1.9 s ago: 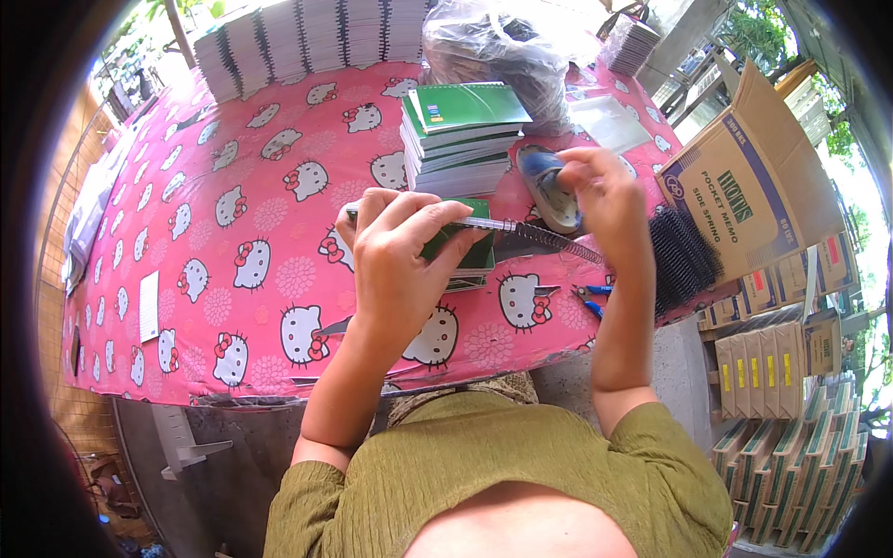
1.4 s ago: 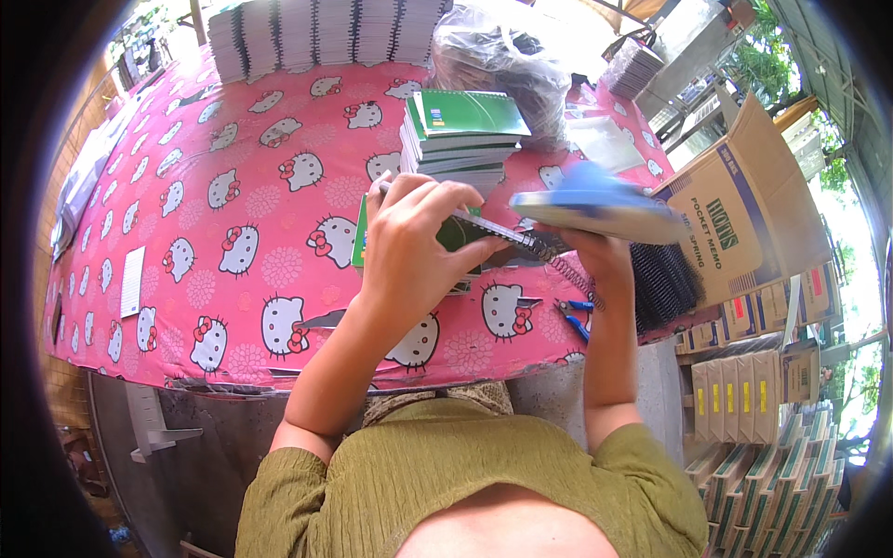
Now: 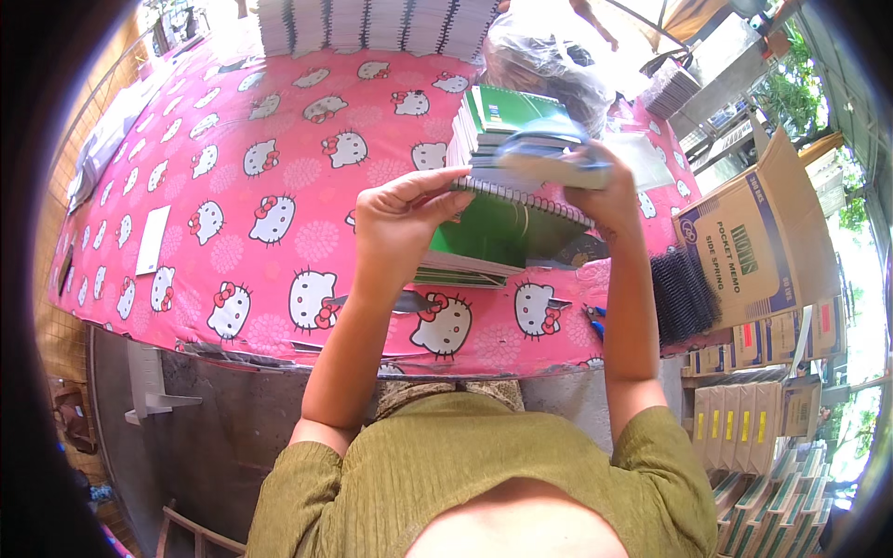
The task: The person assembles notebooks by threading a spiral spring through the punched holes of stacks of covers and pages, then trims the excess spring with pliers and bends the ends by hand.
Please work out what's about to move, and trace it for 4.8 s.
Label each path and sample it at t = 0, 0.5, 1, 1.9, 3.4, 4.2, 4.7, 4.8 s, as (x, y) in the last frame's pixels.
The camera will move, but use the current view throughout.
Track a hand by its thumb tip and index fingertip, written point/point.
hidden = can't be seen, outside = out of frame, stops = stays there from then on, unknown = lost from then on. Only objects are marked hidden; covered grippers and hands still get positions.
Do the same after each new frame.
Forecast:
blue slide sandal: (553, 156) (589, 211) (589, 211) (589, 211) (589, 211) (592, 205) (582, 180) (613, 184)
blue-handled pliers: (594, 319) (603, 322) (539, 309) (534, 328) stops
green notebook: (511, 225) (473, 215) (485, 222) (338, 251) (309, 256) stops
green notebook: (434, 210) (434, 210) (434, 210) (434, 210) (502, 228) (519, 235) (515, 228) (507, 228)
black spiral spring: (527, 199) (513, 221) (531, 223) hidden (292, 247) stops
black spiral spring: hidden hidden hidden hidden (572, 234) (587, 257) (556, 223) (551, 221)
left hand: (468, 197)/(463, 167) (479, 261)/(485, 255) (492, 278)/(500, 268) (371, 195)/(370, 176) (509, 227)/(505, 203) (540, 245)/(522, 212) (513, 216)/(504, 152) (501, 209)/(479, 152)
right hand: (573, 187)/(578, 156) (594, 313)/(610, 288) (525, 327)/(541, 288) (599, 318)/(608, 305) (554, 226)/(557, 218) (612, 236)/(612, 187) (569, 205)/(568, 176) (562, 200)/(561, 170)

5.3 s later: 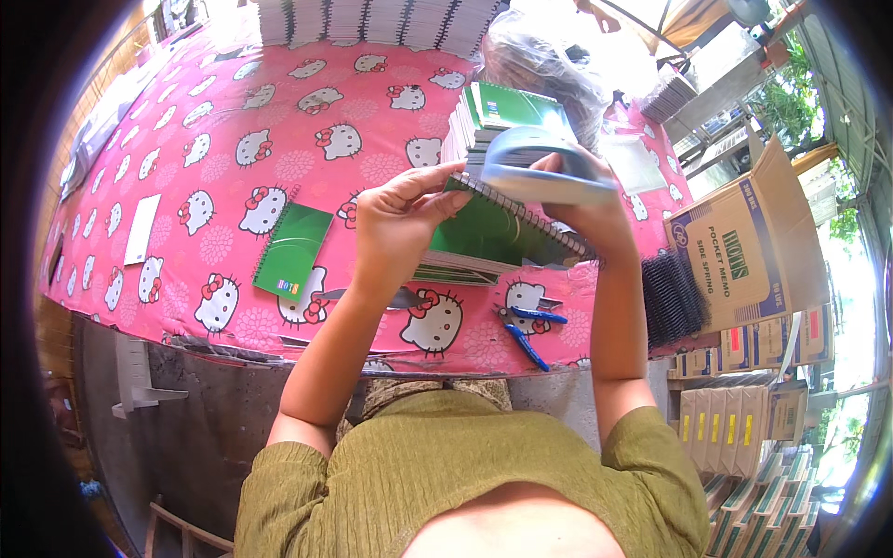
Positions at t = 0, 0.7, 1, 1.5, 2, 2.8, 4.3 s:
blue slide sandal: (547, 169) (574, 227) (574, 227) (574, 227) (574, 227) (574, 227) hidden
blue-handled pliers: (522, 328) (520, 328) (517, 307) (495, 324) (503, 324) stops
green notebook: (500, 229) (457, 212) (465, 219) (316, 203) (300, 262) stops
green notebook: hidden (419, 204) (419, 204) (419, 204) (419, 204) (518, 201) (506, 210)
black spiral spring: (527, 218) (499, 216) (509, 222) (339, 175) (324, 259) stops
black spiral spring: hidden hidden hidden hidden (618, 279) (614, 275) (548, 204)
left hand: (459, 197)/(457, 164) (475, 274)/(475, 268) (478, 279)/(486, 269) (263, 183)/(250, 155) (325, 207)/(326, 171) (500, 184)/(505, 171) (514, 202)/(506, 184)
right hand: (544, 198)/(544, 170) (518, 339)/(533, 309) (514, 329)/(526, 287) (493, 338)/(505, 305) (614, 280)/(622, 281) (613, 279)/(618, 261) (549, 217)/(549, 202)

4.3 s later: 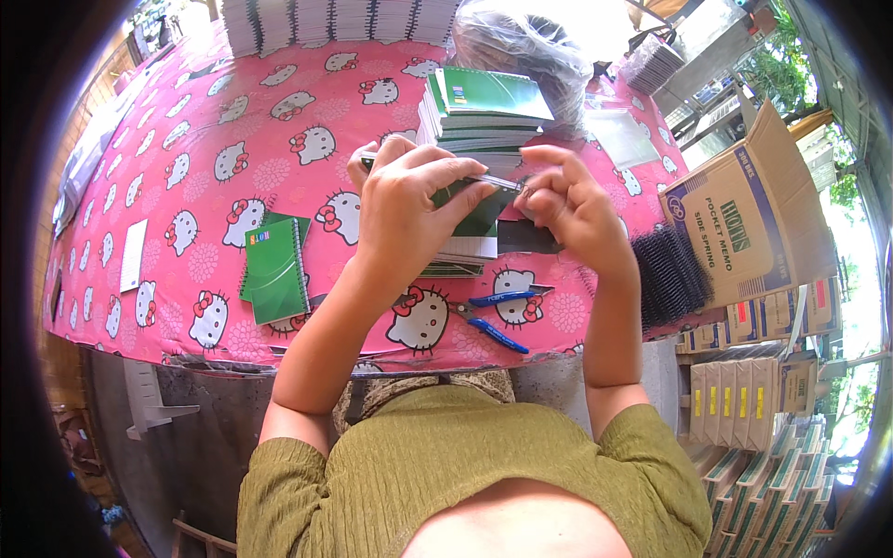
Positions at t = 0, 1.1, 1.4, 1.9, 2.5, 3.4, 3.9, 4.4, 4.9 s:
blue slide sandal: hidden (605, 191) (592, 166) (579, 140) (596, 142) (572, 186) stops
blue-handled pliers: (491, 314) (491, 314) (491, 314) (491, 314) (491, 314) (512, 286) (481, 307) (484, 314) (484, 314)
green notebook: (467, 199) (492, 204) (492, 214) (490, 211) (482, 217) (448, 208) (315, 201) (268, 274) (268, 274)
green notebook: (384, 207) (384, 207) (384, 207) (384, 207) (384, 207) (384, 207) (384, 207) (384, 207) (434, 204)
black spiral spring: (522, 187) (548, 214) (537, 212) (528, 199) (494, 189) (492, 209) (276, 172) hidden hidden
black spiral spring: hidden hidden hidden hidden hidden hidden hidden (602, 267) (574, 249)
left hand: (483, 189)/(474, 171) (510, 217)/(496, 186) (505, 215)/(497, 152) (450, 184)/(421, 138) (430, 185)/(424, 158) (461, 255)/(464, 245) (249, 239)/(242, 259) (307, 188)/(305, 171) (445, 189)/(440, 163)
right hand: (524, 201)/(524, 185) (591, 206)/(584, 170) (567, 180)/(565, 167) (535, 179)/(529, 151) (585, 189)/(602, 175) (510, 310)/(525, 265) (477, 327)/(487, 289) (602, 280)/(607, 273) (584, 261)/(586, 250)

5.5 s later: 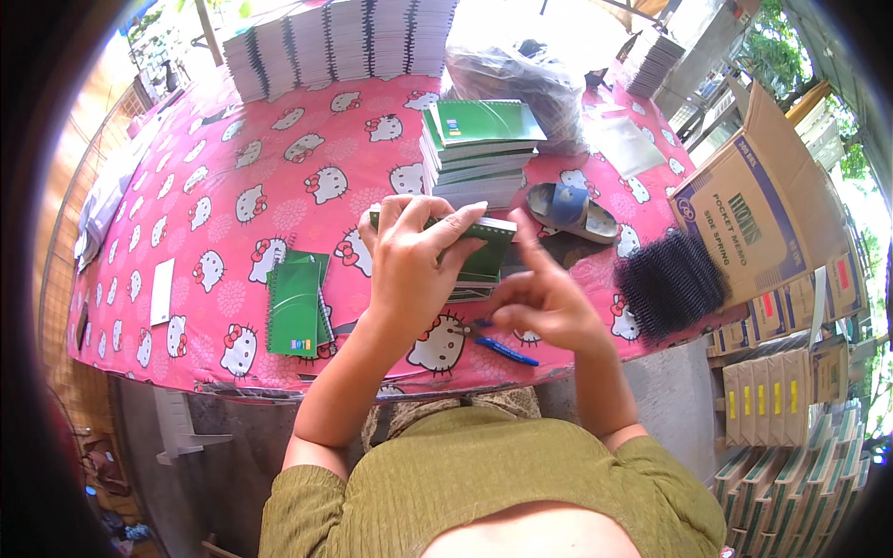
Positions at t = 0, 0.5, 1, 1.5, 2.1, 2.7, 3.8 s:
blue slide sandal: (572, 212) (572, 212) (572, 212) (572, 212) (572, 212) (592, 171) (513, 178)
black spiral spring: (519, 265) (530, 229) (528, 231) (539, 238) (536, 240) (571, 258) (501, 227)
left hand: (470, 247)/(480, 211) (489, 246)/(479, 214) (491, 240)/(474, 221) (492, 243)/(475, 224) (490, 246)/(478, 226) (500, 246)/(478, 221) (437, 216)/(422, 182)
right hand: (503, 311)/(523, 216) (543, 239)/(537, 221) (536, 240)/(527, 225) (515, 242)/(527, 229) (520, 239)/(526, 224) (595, 213)/(601, 194) (516, 193)/(514, 162)

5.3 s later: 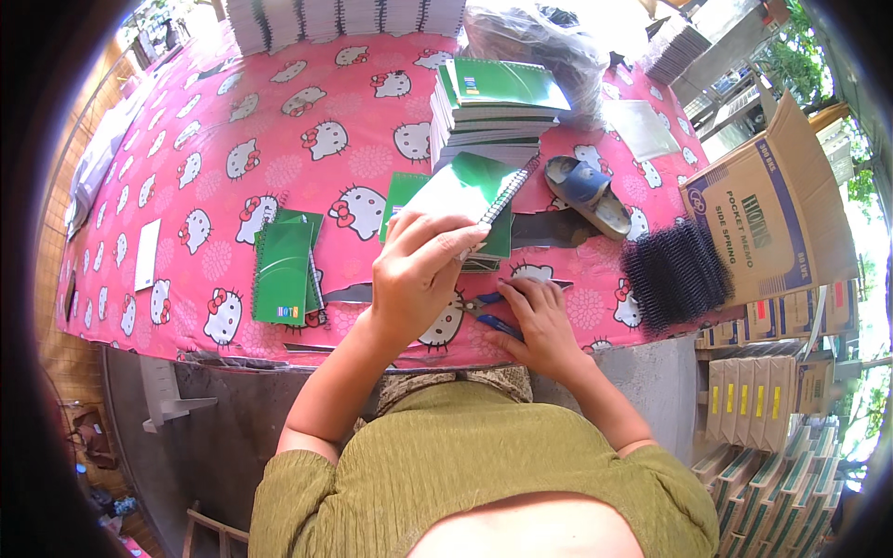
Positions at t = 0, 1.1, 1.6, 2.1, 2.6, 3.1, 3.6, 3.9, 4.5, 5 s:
blue-handled pliers: (490, 311) (551, 301) (551, 301) (551, 301) (551, 301) (551, 301) (551, 301) (551, 301) (551, 301) (515, 294)
green notebook: (460, 197) (491, 224) (510, 230) (493, 234) (469, 232) (486, 236) (506, 216) (508, 228) (472, 201) (461, 205)
black spiral spring: (509, 191) (540, 213) (590, 221) (609, 159) (636, 160) (526, 197) (619, 192) (598, 195) (546, 207) (528, 208)
left hand: (468, 245)/(472, 240) (490, 215)/(478, 181) (465, 219)/(452, 182) (438, 203)/(417, 163) (414, 207)/(398, 176) (452, 208)/(435, 157) (475, 216)/(456, 161) (476, 215)/(452, 159) (463, 255)/(476, 244) (463, 264)/(462, 251)
right hand: (496, 328)/(511, 288) (518, 223)/(520, 192) (500, 208)/(504, 182) (467, 185)/(462, 157) (442, 197)/(448, 171) (469, 190)/(466, 171) (503, 201)/(504, 181) (494, 198)/(489, 181) (539, 304)/(564, 260) (513, 325)/(533, 273)

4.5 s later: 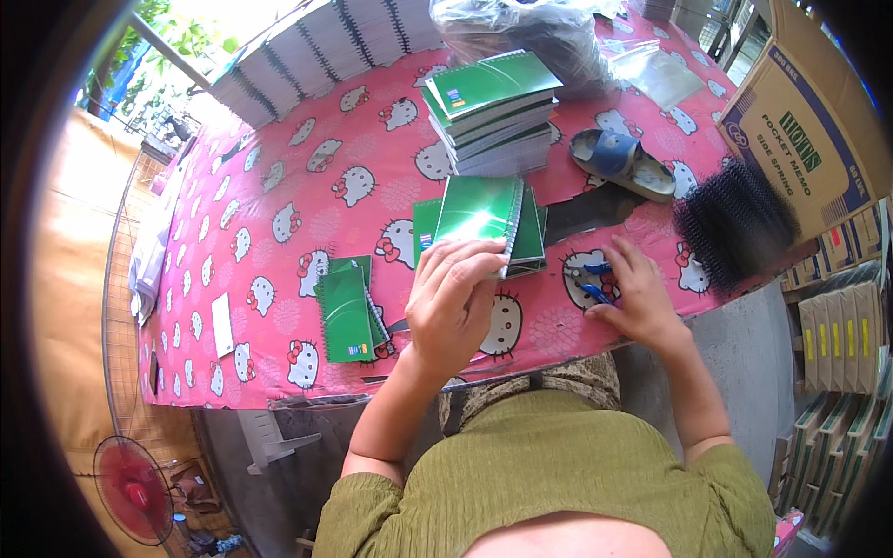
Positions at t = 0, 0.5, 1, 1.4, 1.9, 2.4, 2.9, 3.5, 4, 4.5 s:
blue-handled pliers: (593, 280) (550, 295) (534, 316) (604, 288) stops
green notebook: (479, 216) (474, 221) (447, 235) (337, 318) (362, 314) (344, 308) stops
green notebook cover: (426, 226) (426, 226) (426, 226) (535, 268) (520, 225) (493, 215) (497, 228) (473, 226) (491, 190) (448, 226)
set of punched white pages: hidden hidden hidden (453, 230) (453, 230) (453, 230) (433, 218) (464, 226) (539, 185) (484, 217)
black spiral spring: (513, 218) (508, 218) (437, 236) (331, 323) (335, 315) (340, 304) (340, 304) hidden hidden hidden
left hand: (493, 266)/(498, 254) (499, 274)/(489, 264) (428, 277)/(413, 271) (301, 272)/(308, 252) (366, 253)/(355, 234) (430, 231)/(402, 201) (444, 237)/(410, 200) (405, 227)/(394, 199) (387, 228)/(359, 198) (442, 243)/(411, 193)
right hand: (597, 291)/(610, 241) (558, 324)/(565, 268) (546, 333)/(539, 301) (573, 308)/(577, 261) (545, 284)/(547, 229) (468, 285)/(440, 260) outside (485, 210)/(521, 178) (512, 202)/(535, 177) (478, 230)/(499, 202)

